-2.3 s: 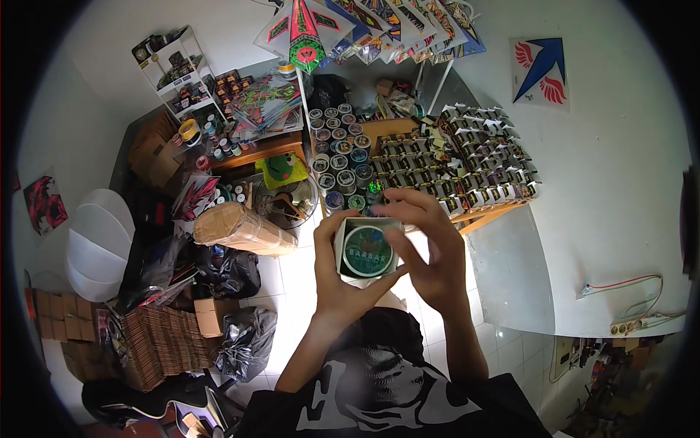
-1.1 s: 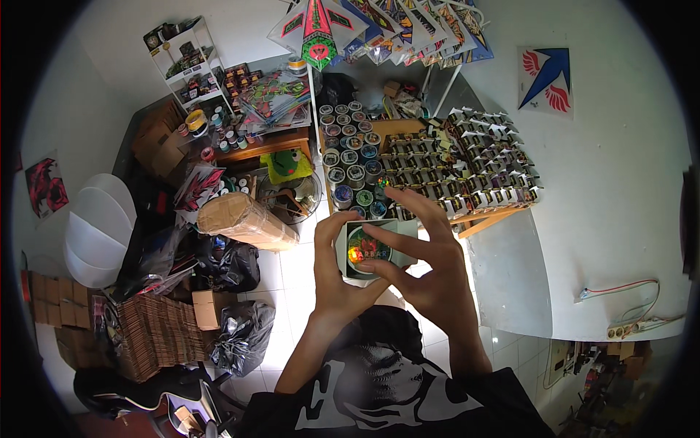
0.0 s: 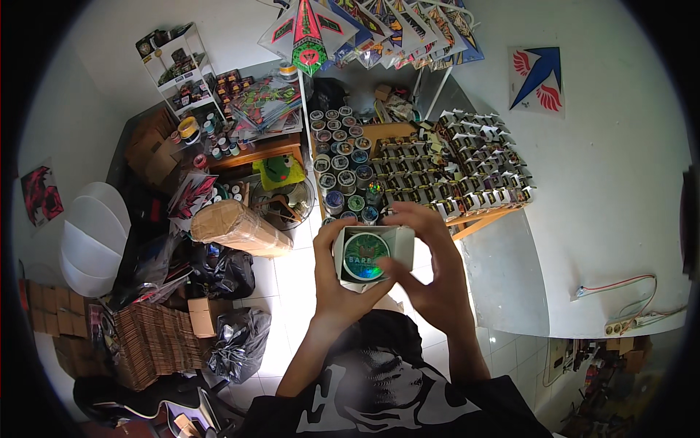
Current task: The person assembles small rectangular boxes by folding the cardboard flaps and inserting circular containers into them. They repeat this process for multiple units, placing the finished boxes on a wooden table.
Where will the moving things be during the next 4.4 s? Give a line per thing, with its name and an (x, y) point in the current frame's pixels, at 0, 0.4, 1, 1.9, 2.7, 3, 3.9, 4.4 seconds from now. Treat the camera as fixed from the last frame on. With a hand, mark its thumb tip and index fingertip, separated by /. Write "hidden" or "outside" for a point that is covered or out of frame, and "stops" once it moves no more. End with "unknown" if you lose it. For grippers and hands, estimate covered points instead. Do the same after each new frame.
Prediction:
small black cardboard box with red and yellow logo: (367, 255) (373, 254) (392, 254) (390, 251) (380, 260) (368, 257) (373, 245) (366, 255)
round container with green holographic label: (366, 256) (372, 255) (391, 255) hidden hidden hidden hidden hidden
left hand: (398, 277)/(348, 220) (404, 279)/(354, 217) (418, 283)/(378, 210) (389, 289)/(377, 247) (379, 287)/(385, 257) (373, 286)/(372, 253) (384, 283)/(369, 243) (377, 293)/(363, 254)
right hand: (383, 261)/(392, 218) (402, 256)/(383, 216) (407, 260)/(398, 209) (401, 262)/(404, 209) (389, 268)/(394, 208) (379, 268)/(378, 213) (396, 235)/(379, 221) (386, 244)/(370, 228)

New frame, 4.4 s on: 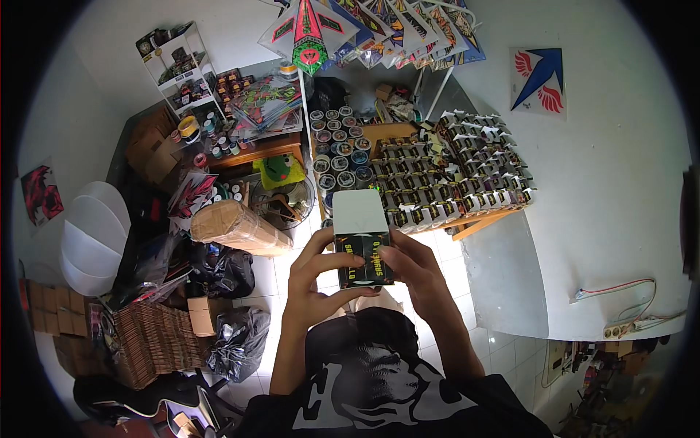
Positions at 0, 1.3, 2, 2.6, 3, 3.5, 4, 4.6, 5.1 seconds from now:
small black cardboard box with red and yellow logo: (363, 260) (367, 270) (380, 277) (387, 281) (384, 277) (390, 280) (389, 285) (393, 292) (395, 294)
left hand: (374, 297)/(359, 258) (372, 306)/(367, 274) (378, 311)/(379, 284) (383, 311)/(385, 288) (380, 312)/(378, 285) (383, 314)/(385, 289) (384, 321)/(384, 293) (386, 324)/(390, 299) (388, 325)/(392, 302)
right hand: (383, 249)/(367, 232) (407, 209)/(366, 209) (402, 206)/(357, 217) (378, 221)/(358, 221) (413, 201)/(351, 227) (381, 226)/(360, 223) (421, 208)/(360, 218) (435, 207)/(373, 217) (386, 234)/(377, 235)

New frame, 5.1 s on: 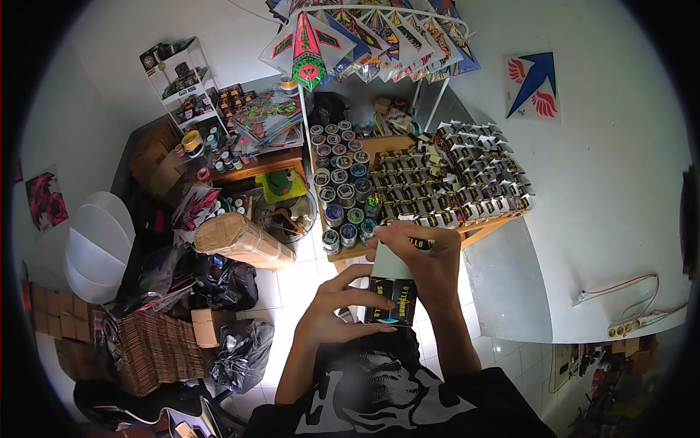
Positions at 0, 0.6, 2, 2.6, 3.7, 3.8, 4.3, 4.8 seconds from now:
small black cardboard box with red and yellow logo: (390, 297) (383, 277) (368, 266) (367, 264) (371, 274) (370, 274) (362, 274) (360, 275)
left hand: (386, 328)/(389, 304) (385, 310)/(380, 282) (375, 286)/(331, 221) (373, 286)/(329, 219) (377, 294)/(336, 226) (376, 294)/(336, 227) (368, 291)/(331, 227) (364, 294)/(329, 229)
right hand: (380, 238)/(371, 239) (392, 219)/(375, 205) (395, 260)/(389, 248) (393, 261)/(386, 249) (401, 281)/(393, 269) (400, 284)/(391, 269) (388, 281)/(379, 263) (388, 285)/(377, 264)

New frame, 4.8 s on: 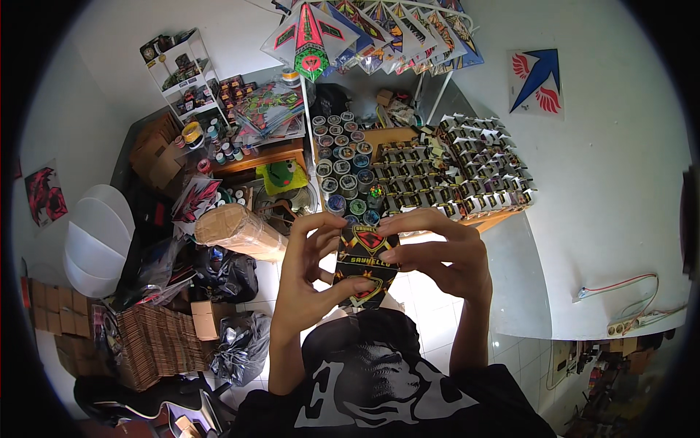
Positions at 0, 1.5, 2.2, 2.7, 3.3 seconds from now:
small black cardboard box with red and yellow logo: (366, 265) (361, 245) (429, 218) (470, 190) (429, 132)
left hand: (370, 285)/(336, 218) (361, 277)/(342, 225) (416, 238)/(413, 203) (465, 201)/(459, 179) (423, 141)/(413, 120)
right hand: (394, 277)/(385, 254) (379, 257)/(366, 203) (444, 233)/(427, 182) (478, 209)/(465, 162) (439, 152)/(427, 112)

